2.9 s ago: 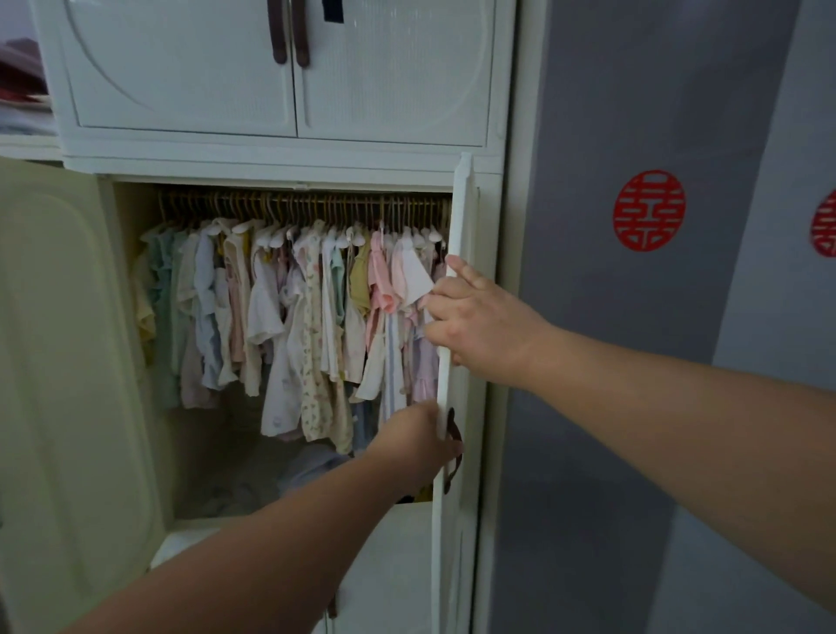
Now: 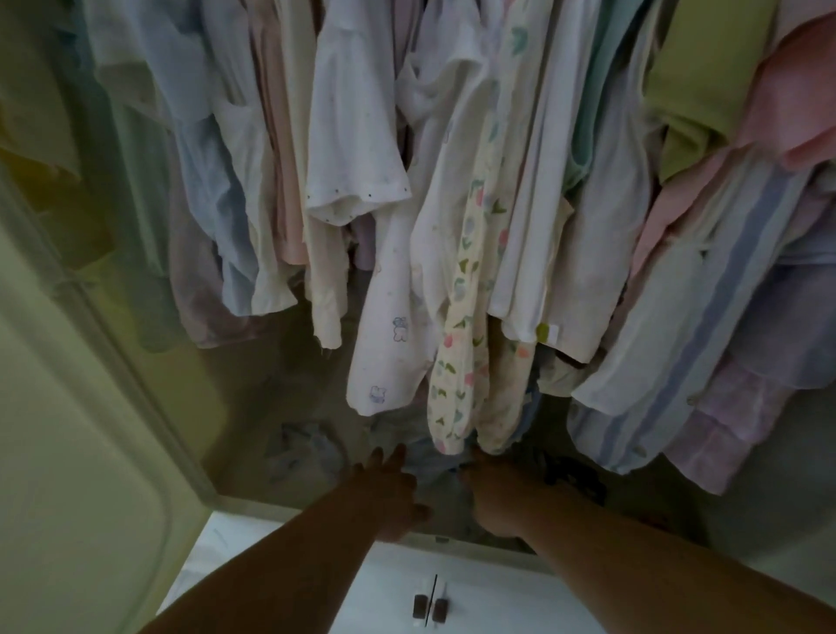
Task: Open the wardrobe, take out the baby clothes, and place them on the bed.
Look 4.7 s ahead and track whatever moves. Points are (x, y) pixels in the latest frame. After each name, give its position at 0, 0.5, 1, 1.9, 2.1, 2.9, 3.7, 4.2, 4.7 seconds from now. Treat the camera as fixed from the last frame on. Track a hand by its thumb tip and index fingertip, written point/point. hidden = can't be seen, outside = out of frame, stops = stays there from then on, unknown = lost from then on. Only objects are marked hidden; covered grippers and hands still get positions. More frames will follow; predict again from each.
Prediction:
pale blue ruffled baby garment: (431, 464) (433, 482) (403, 554) outside hidden hidden hidden hidden hidden

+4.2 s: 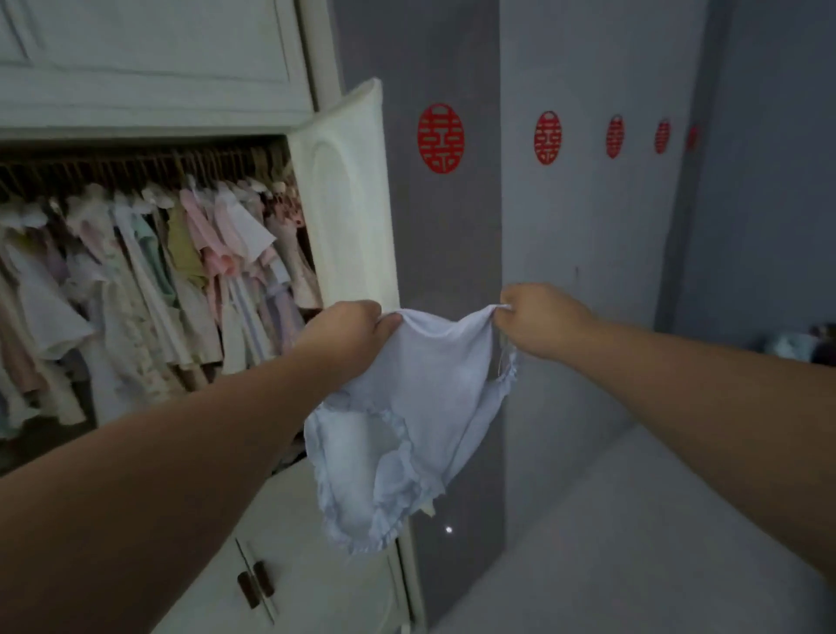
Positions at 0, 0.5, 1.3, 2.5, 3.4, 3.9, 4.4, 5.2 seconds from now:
pale blue ruffled baby garment: (408, 412) (541, 475) (772, 476) outside outside outside outside outside
left hand: (397, 310)/(370, 337) (564, 385)/(537, 399) outside/(803, 388) outside outside outside outside outside
right hand: (501, 307)/(517, 320) (658, 402)/(683, 418) outside outside outside outside outside outside

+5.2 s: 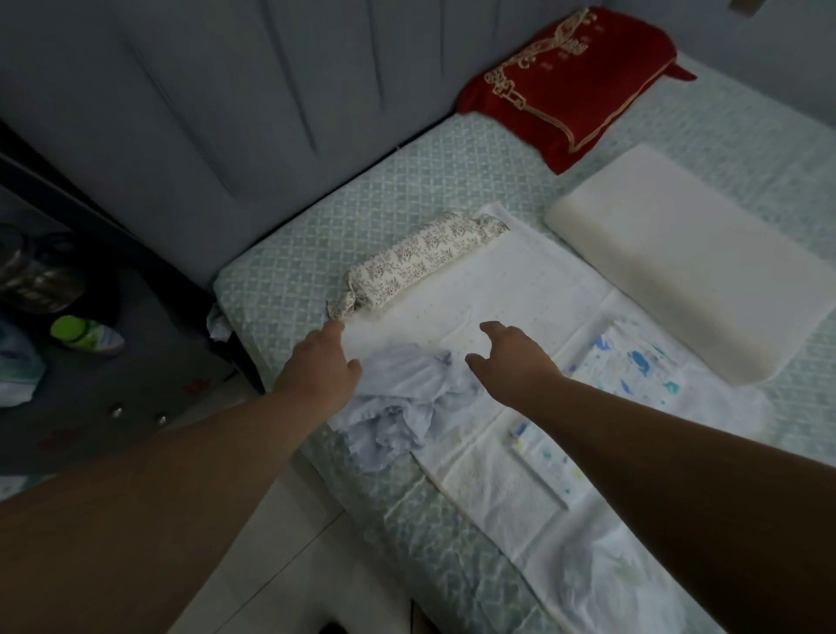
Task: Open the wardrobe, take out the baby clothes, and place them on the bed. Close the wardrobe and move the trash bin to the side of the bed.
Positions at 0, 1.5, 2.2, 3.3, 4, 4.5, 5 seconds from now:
left hand: (354, 361)/(341, 329) outside/(533, 493) unknown
right hand: (469, 353)/(486, 323) outside unknown

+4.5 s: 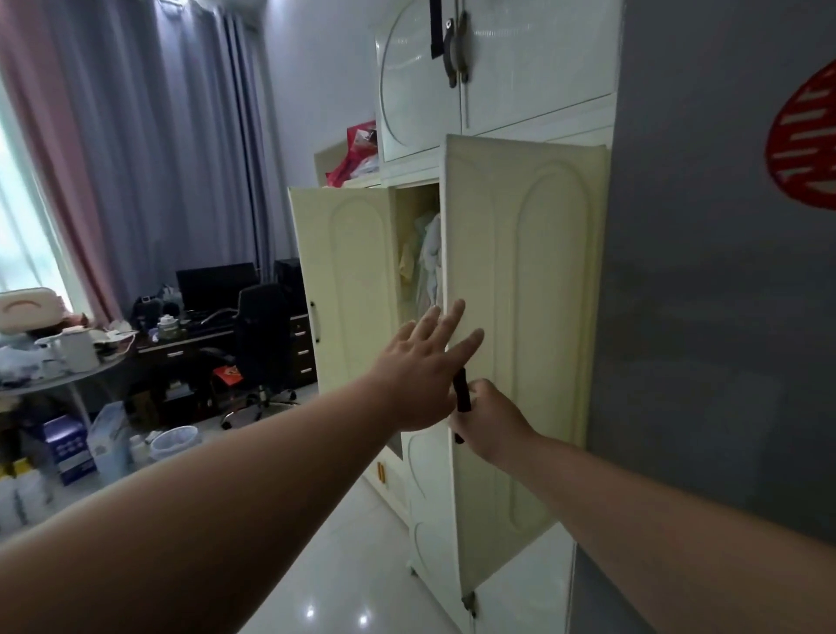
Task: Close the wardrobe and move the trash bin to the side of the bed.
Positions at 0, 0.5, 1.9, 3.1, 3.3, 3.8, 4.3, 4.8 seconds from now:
white wardrobe door with handle on its left edge: (522, 346) (474, 317) (524, 295) (520, 313) stops
white wardrobe door with handle on its right edge: (350, 294) (350, 294) (350, 294) (350, 294) (360, 298) (363, 311) (396, 304) (418, 296)
left hand: (457, 391)/(480, 324) (431, 351)/(445, 306) (451, 301)/(479, 278) (315, 268)/(325, 240) (303, 270)/(311, 240) (339, 279)/(346, 247) (397, 288)/(405, 250) (433, 287)/(447, 253)
right hand: (452, 407)/(461, 407) (424, 389)/(424, 380) (456, 331)/(465, 321) (303, 299)/(336, 292) (300, 301)/(330, 292) (330, 306)/(343, 303) (404, 305)/(413, 309) (441, 311)/(448, 304)

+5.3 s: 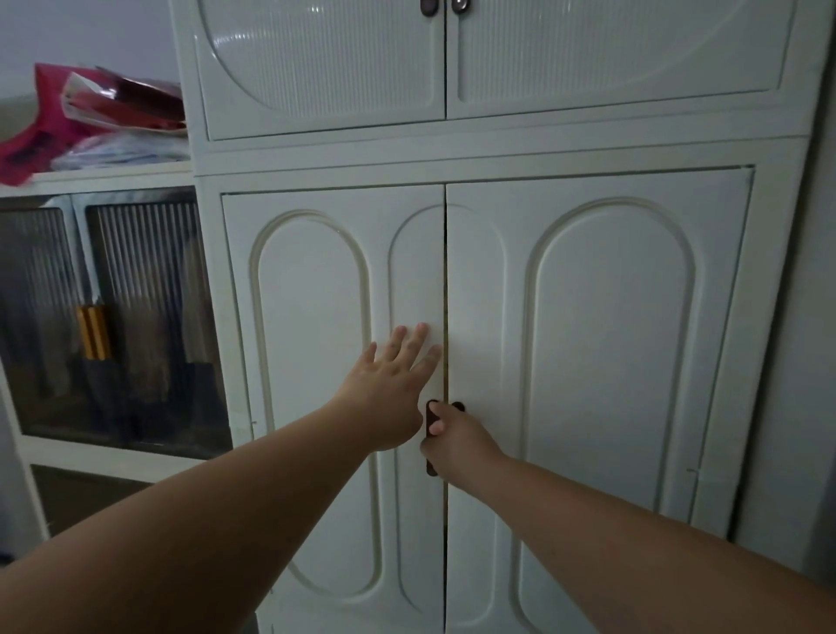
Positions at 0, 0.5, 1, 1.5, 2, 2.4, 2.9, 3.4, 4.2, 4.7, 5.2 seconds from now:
left hand: (411, 404)/(437, 342) (338, 431)/(341, 364) (125, 492)/(111, 442) outside outside outside unknown
right hand: (427, 441)/(428, 411) (389, 441)/(398, 401) (167, 465)/(202, 424) outside outside outside outside outside outside outside outside

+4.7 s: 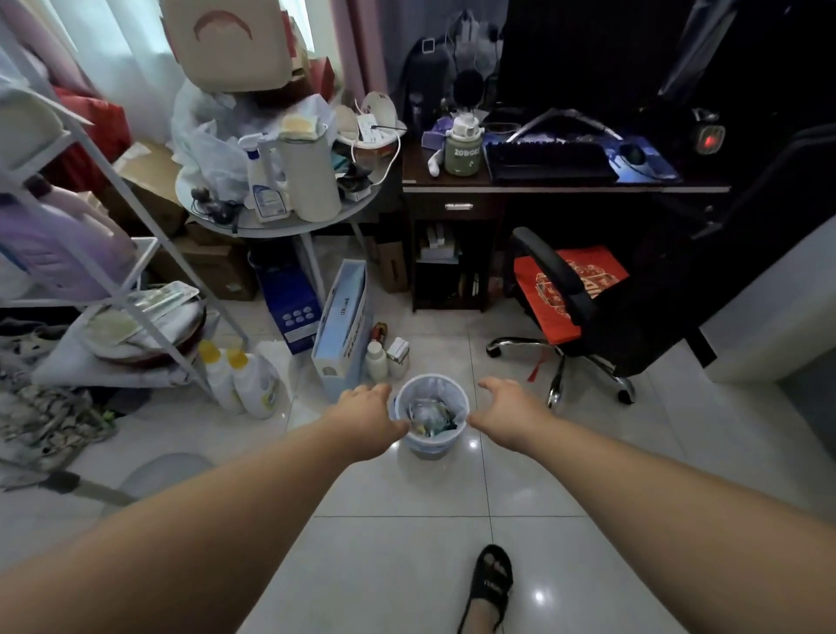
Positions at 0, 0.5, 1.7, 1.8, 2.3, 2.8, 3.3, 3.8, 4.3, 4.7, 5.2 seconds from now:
small gray trash bin with liner: (431, 414) (431, 414) (432, 416) (432, 416) (433, 420) (428, 386) (425, 324) (368, 329) (130, 500) outside outside
left hand: (410, 420)/(387, 389) (439, 349)/(419, 341) (412, 391)/(399, 393) (413, 392)/(401, 395) (410, 395)/(402, 399) (390, 367)/(388, 342) (374, 308)/(371, 279) (294, 309)/(291, 292) outside outside unknown
right hand: (467, 417)/(478, 389) (479, 347)/(487, 331) (455, 396)/(473, 395) (454, 398)/(468, 398) (456, 399)/(462, 403) (467, 369)/(464, 342) (475, 294)/(463, 265) (414, 271)/(398, 242) (177, 381)/(129, 344) outside outside

